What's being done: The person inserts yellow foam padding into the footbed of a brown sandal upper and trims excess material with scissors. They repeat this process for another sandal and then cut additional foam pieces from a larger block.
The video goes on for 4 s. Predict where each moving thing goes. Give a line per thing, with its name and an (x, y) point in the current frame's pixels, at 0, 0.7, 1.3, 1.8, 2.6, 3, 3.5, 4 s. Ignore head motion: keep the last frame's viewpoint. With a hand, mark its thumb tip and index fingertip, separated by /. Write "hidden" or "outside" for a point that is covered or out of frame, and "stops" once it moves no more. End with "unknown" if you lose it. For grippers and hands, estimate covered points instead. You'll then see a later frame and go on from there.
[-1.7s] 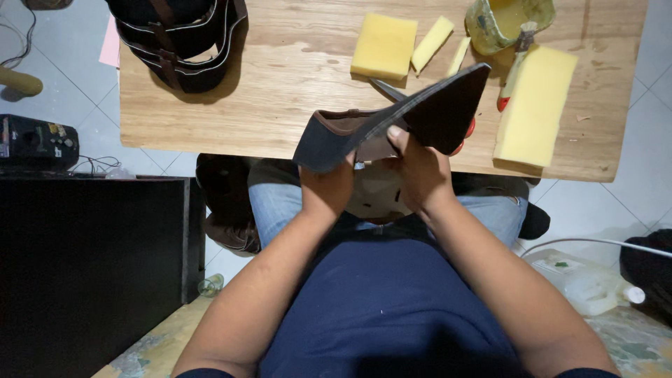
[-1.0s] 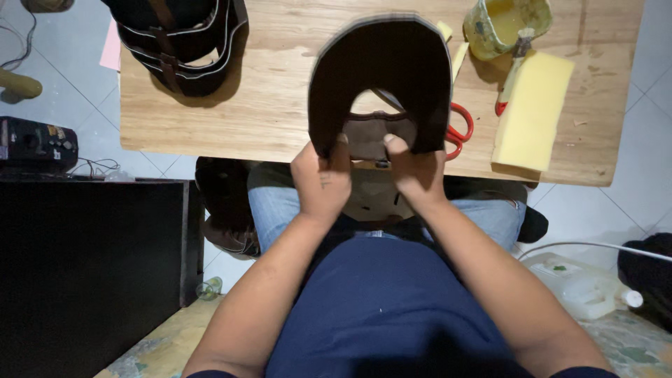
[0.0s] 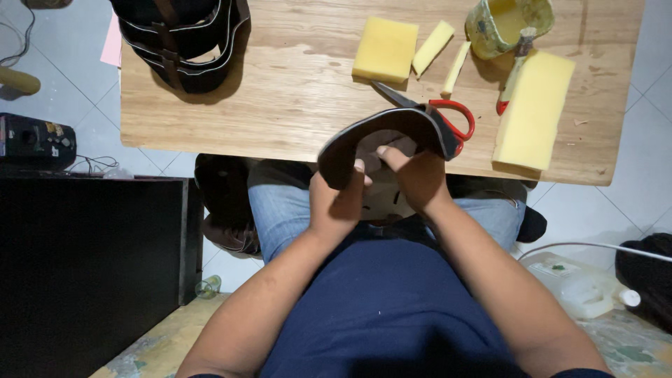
black and brown shoe upper: (386, 139) (403, 141) (352, 254) (357, 196) (365, 121) (364, 128) (369, 83) outside
left hand: (361, 162)/(364, 171) (380, 211)/(381, 181) (361, 186)/(371, 174) (343, 155)/(362, 160) (359, 188)/(366, 158) (360, 182)/(367, 155) (341, 136)/(325, 118) outside
right hand: (384, 150)/(385, 143) (401, 143)/(397, 136) (369, 181)/(373, 179) (389, 154)/(391, 134) (425, 151)/(410, 135) (382, 208)/(391, 196) (376, 191)/(372, 167) (395, 211)/(395, 197)

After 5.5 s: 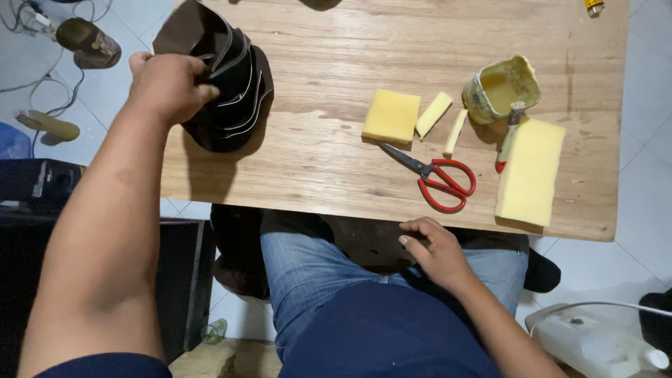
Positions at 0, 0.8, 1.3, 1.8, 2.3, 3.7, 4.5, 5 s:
black and brown shoe upper: (197, 44) (197, 74) stops
black and brown shoe upper: hidden hidden outside outside outside (338, 183) (296, 137) (330, 161)
red-handled scissors: (428, 171) (428, 171) (428, 171) (428, 171) (428, 171) (433, 174) (414, 240) (411, 247)
left hand: (224, 91)/(210, 77) (272, 137)/(271, 107) (316, 177)/(292, 125) (313, 185)/(289, 137) (315, 182)/(290, 134) (357, 225)/(354, 191) (320, 182)/(319, 161) (337, 186)/(337, 167)
right hand: (404, 241)/(406, 229) (425, 191)/(424, 182) outside outside outside (428, 195)/(433, 183) (422, 263)/(409, 244) (421, 267)/(390, 247)

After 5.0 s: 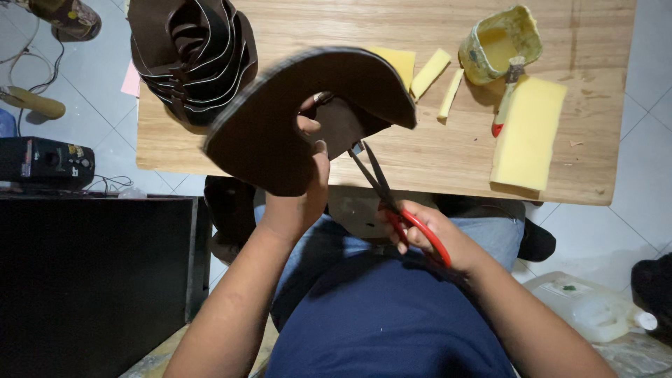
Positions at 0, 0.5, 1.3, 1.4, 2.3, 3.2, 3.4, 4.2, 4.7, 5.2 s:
black and brown shoe upper: (304, 113) (297, 109) (282, 127) (250, 109) (298, 172) (306, 104) stops
red-handled scissors: (395, 207) (398, 208) (392, 212) (393, 202) (429, 141) stops
square yellow foam piece: (395, 68) (395, 68) (395, 68) (395, 68) (395, 68) (386, 74) (388, 61) (370, 159) (371, 155) (386, 166)
left hand: (320, 149)/(318, 127) (320, 153)/(318, 130) (311, 156)/(302, 127) (307, 150)/(286, 124) (374, 213)/(346, 170) (303, 157)/(276, 135) (324, 169)/(301, 141) (354, 176)/(362, 162) (361, 184)/(352, 143) (348, 174)/(368, 155)
right hand: (409, 232)/(379, 215) (401, 228)/(384, 216) (395, 233)/(394, 227) (396, 223)/(402, 213) (391, 181)/(389, 167) (392, 88)/(406, 99) (397, 79)/(401, 87) (404, 189)/(413, 165) (404, 186)/(405, 172) (410, 184)/(407, 168)

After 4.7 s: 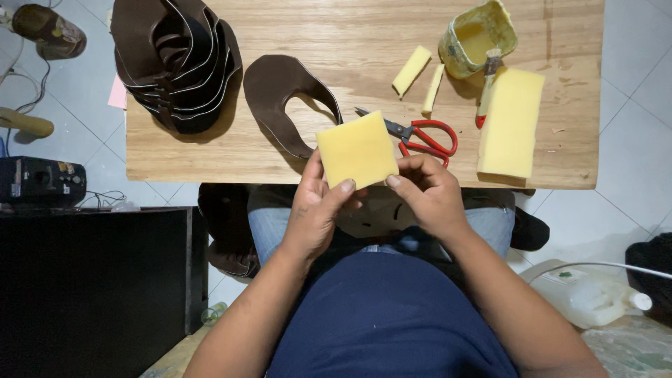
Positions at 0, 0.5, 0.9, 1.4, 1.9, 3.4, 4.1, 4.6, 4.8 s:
red-handled scissors: (408, 132) (408, 132) (408, 132) (408, 132) (410, 135) (416, 155) (414, 152) (417, 189) (423, 207)
square yellow foam piece: (357, 151) (373, 163) (380, 165) (365, 160) (365, 158) (366, 147) (385, 132) (394, 150) (392, 155)
left hand: (350, 180)/(339, 142) (336, 172)/(356, 153) (346, 176)/(363, 163) (365, 185)/(356, 161) (357, 180)/(347, 160) (354, 170)/(353, 154) (333, 160)/(345, 155) (355, 148)/(372, 155) (378, 165)/(377, 155)
right hand: (393, 181)/(394, 167) (399, 179)/(396, 164) (397, 178)/(391, 172) (398, 172)/(396, 166) (417, 150)/(423, 131) (388, 178)/(395, 162) (393, 174)/(410, 154) (404, 215)/(415, 199) (414, 234)/(423, 218)

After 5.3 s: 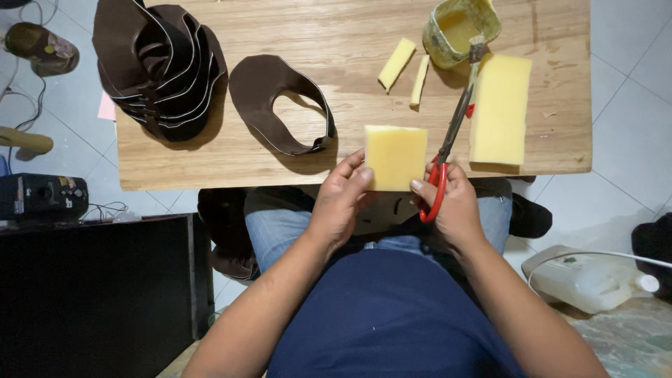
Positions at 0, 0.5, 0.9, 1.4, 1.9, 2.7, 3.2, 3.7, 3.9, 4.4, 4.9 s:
red-handled scissors: (442, 158) (426, 157) (428, 160) (415, 152) (389, 190) (386, 187) (386, 188) (391, 186) (407, 165) (417, 158) (425, 158)
square yellow foam piece: (396, 159) (366, 146) (376, 162) (360, 145) (340, 132) (342, 134) (339, 134) (332, 136) (355, 141) (373, 156) (358, 146)
left hand: (366, 173)/(372, 152) (367, 170)/(368, 157) (369, 182)/(362, 160) (363, 164)/(366, 152) (344, 152)/(344, 140) (348, 155)/(345, 143) (347, 155)/(341, 141) (338, 160)/(340, 146) (357, 168)/(361, 155) (349, 164)/(373, 168) (355, 170)/(350, 163)
right hand: (416, 183)/(428, 170) (418, 169)/(413, 166) (415, 176)/(414, 164) (393, 176)/(397, 166) (380, 215)/(387, 190) (377, 209)/(381, 185) (378, 209)/(378, 191) (384, 197)/(376, 187) (386, 188)/(378, 176) (399, 175)/(384, 162) (399, 183)/(397, 162)

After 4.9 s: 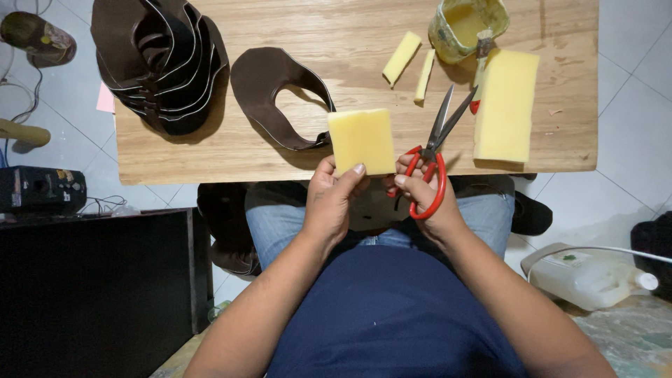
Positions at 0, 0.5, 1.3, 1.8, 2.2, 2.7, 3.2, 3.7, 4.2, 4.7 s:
red-handled scissors: (428, 154) (430, 154) (423, 157) (417, 164) (438, 145) (439, 152) (406, 161) (423, 145) (393, 177) (387, 179)
square yellow foam piece: (361, 142) (374, 144) (360, 160) (358, 153) (381, 166) (376, 168) (379, 195) (373, 164) (339, 121) (343, 127)
left hand: (358, 166)/(352, 159) (367, 174)/(361, 161) (363, 173)/(365, 159) (343, 155)/(362, 153) (367, 172)/(366, 159) (352, 170)/(366, 167) (371, 185)/(365, 146) (366, 175)/(357, 150) (345, 140)/(344, 128) (348, 146)/(343, 131)
right hand: (402, 179)/(400, 158) (399, 175)/(396, 158) (394, 184)/(402, 162) (397, 189)/(399, 173) (407, 174)/(409, 156) (407, 185)/(407, 155) (398, 200)/(401, 172) (395, 182)/(401, 158) (383, 201)/(388, 187) (377, 203)/(385, 173)

